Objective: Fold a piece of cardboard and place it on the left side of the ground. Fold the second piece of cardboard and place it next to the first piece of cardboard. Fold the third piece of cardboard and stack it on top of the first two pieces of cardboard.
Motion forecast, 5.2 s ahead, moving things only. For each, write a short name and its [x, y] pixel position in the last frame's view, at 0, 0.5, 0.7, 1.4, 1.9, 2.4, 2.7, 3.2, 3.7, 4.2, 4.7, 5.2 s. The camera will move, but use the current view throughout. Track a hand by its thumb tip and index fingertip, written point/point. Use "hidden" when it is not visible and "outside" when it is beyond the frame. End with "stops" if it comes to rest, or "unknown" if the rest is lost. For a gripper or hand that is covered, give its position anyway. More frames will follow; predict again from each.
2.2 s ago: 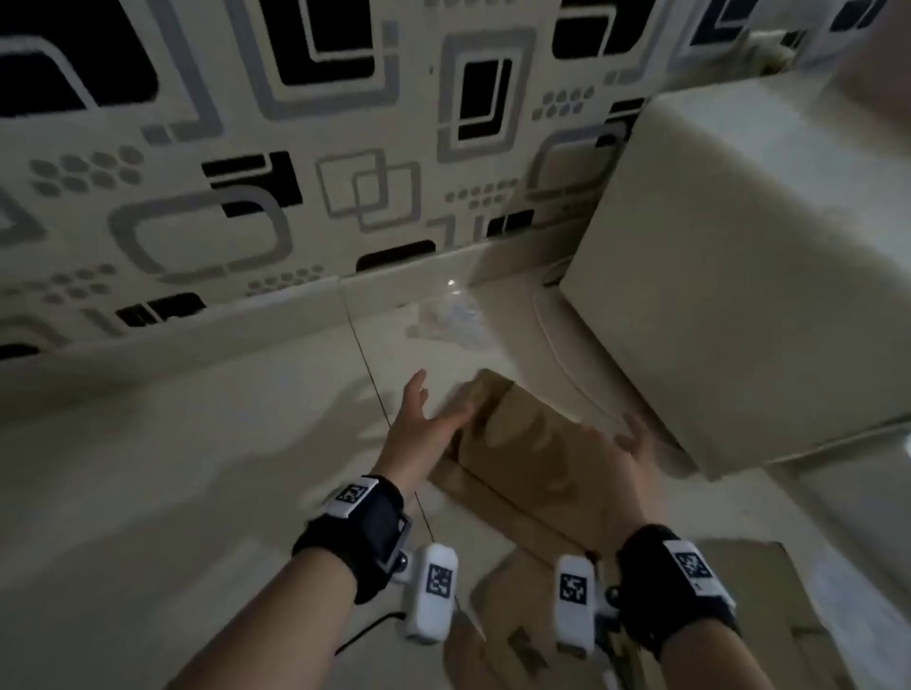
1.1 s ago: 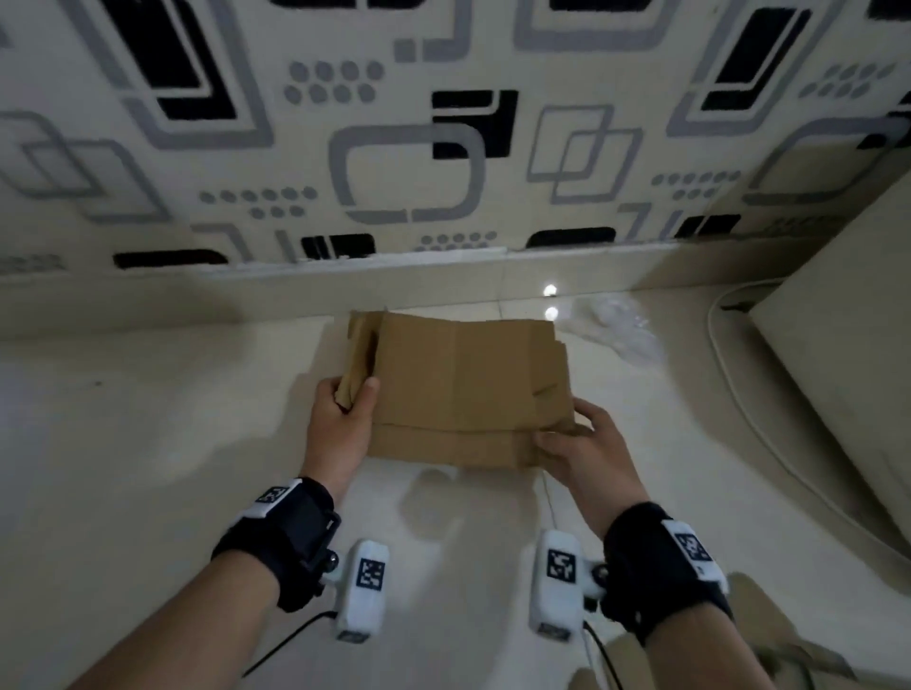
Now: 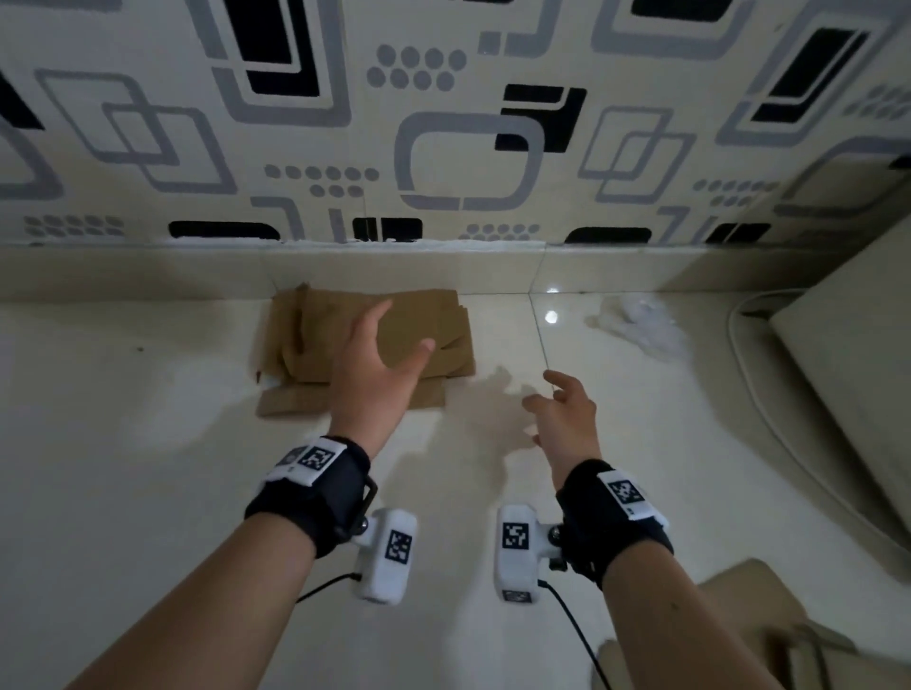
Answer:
cardboard with white shipping label: [740, 612] [740, 612] [740, 612] [631, 618] [607, 483] [583, 390] [471, 370] [367, 376] [369, 377] [333, 365] stops
cardboard with printed QR code: [840, 666] [840, 666] [840, 666] [840, 666] [840, 666] [840, 666] [840, 666] [840, 666] [840, 666] [840, 666] [840, 666] outside
left hand: [428, 336]/[392, 297] [749, 605]/[695, 562] [720, 617]/[717, 556] [646, 495]/[613, 456] [572, 381]/[548, 368] [524, 347]/[515, 343] [379, 350]/[373, 320] [260, 395]/[229, 363] [293, 387]/[262, 345] [575, 435]/[566, 371] [775, 631]/[759, 547] [772, 610]/[736, 531]
right hand: [529, 399]/[541, 371] [732, 523]/[747, 495] [765, 545]/[781, 522] [775, 548]/[762, 518] [776, 509]/[796, 517] [723, 472]/[724, 474] [617, 424]/[619, 419] [456, 407]/[472, 384] [461, 392]/[492, 359] [681, 472]/[725, 442] [769, 533]/[792, 507] [817, 524]/[817, 500]

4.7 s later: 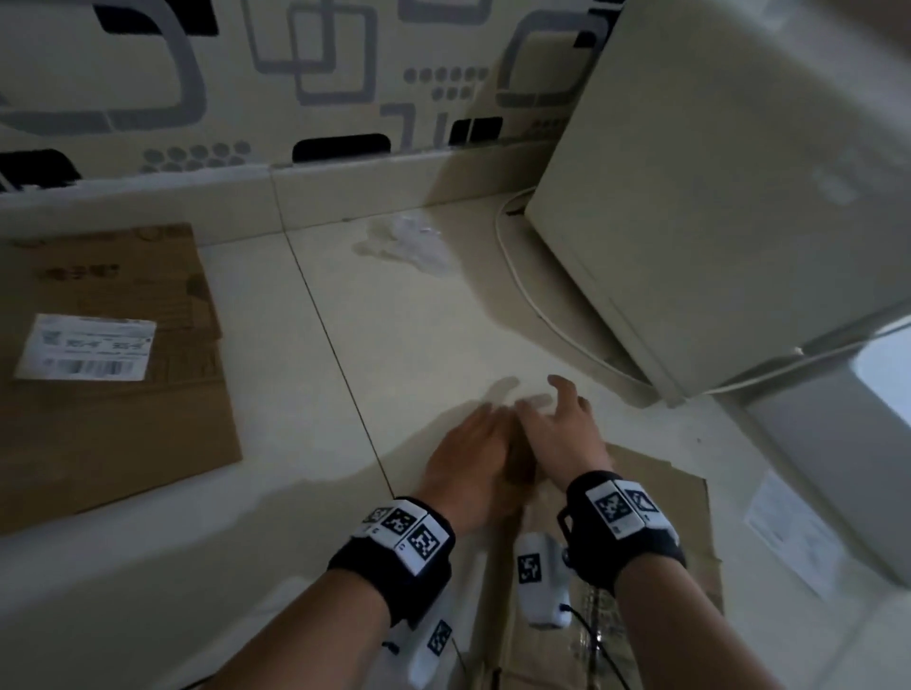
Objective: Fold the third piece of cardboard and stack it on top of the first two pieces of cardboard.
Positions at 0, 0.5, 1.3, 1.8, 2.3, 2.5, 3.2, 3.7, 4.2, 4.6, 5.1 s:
cardboard with printed QR code: [612, 583] [615, 524] [503, 382] [497, 376] [331, 328] [171, 303] outside [56, 318] [38, 299] outside outside
left hand: [541, 484]/[528, 418] [541, 468]/[513, 411] [389, 367]/[365, 351] [379, 362]/[356, 344] [212, 349]/[186, 332] [50, 346]/[12, 328] outside [3, 391]/outside outside outside outside
right hand: [519, 404]/[545, 375] [552, 382]/[554, 362] [600, 422]/[653, 434] [587, 404]/[607, 425] [481, 348]/[507, 337] [392, 315]/[419, 298] [303, 321]/[337, 288] [349, 314]/[376, 276] [353, 310]/[385, 267] [182, 300]/[209, 250] [109, 346]/[143, 306]

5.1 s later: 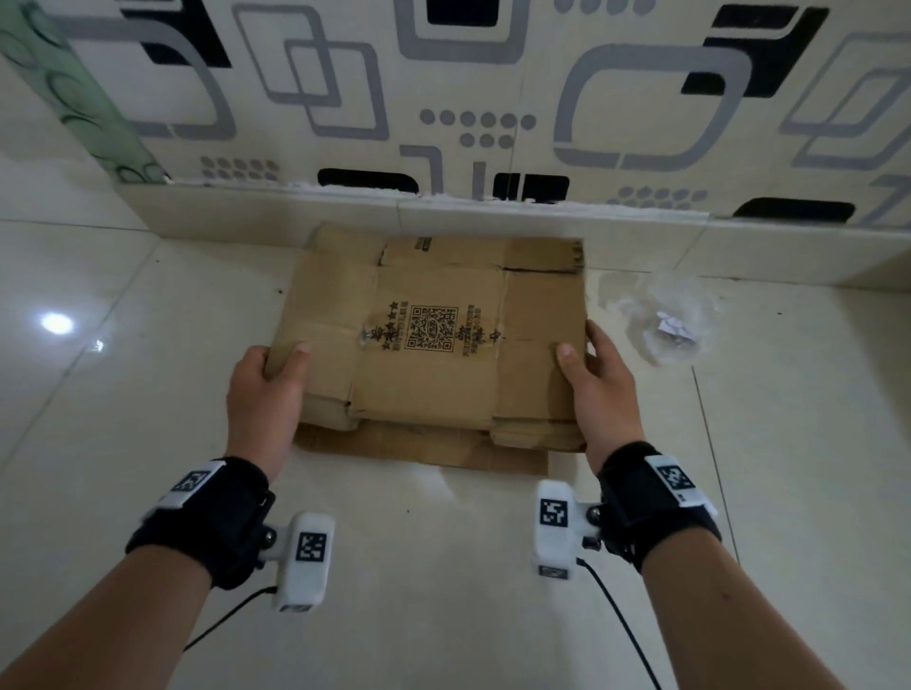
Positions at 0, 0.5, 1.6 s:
cardboard with printed QR code: [433, 331] [451, 336] [486, 329]
left hand: [304, 344]/[302, 359] [331, 360]/[304, 340] [389, 293]/[339, 251]
right hand: [566, 343]/[586, 315] [570, 360]/[593, 339] [655, 291]/[686, 275]

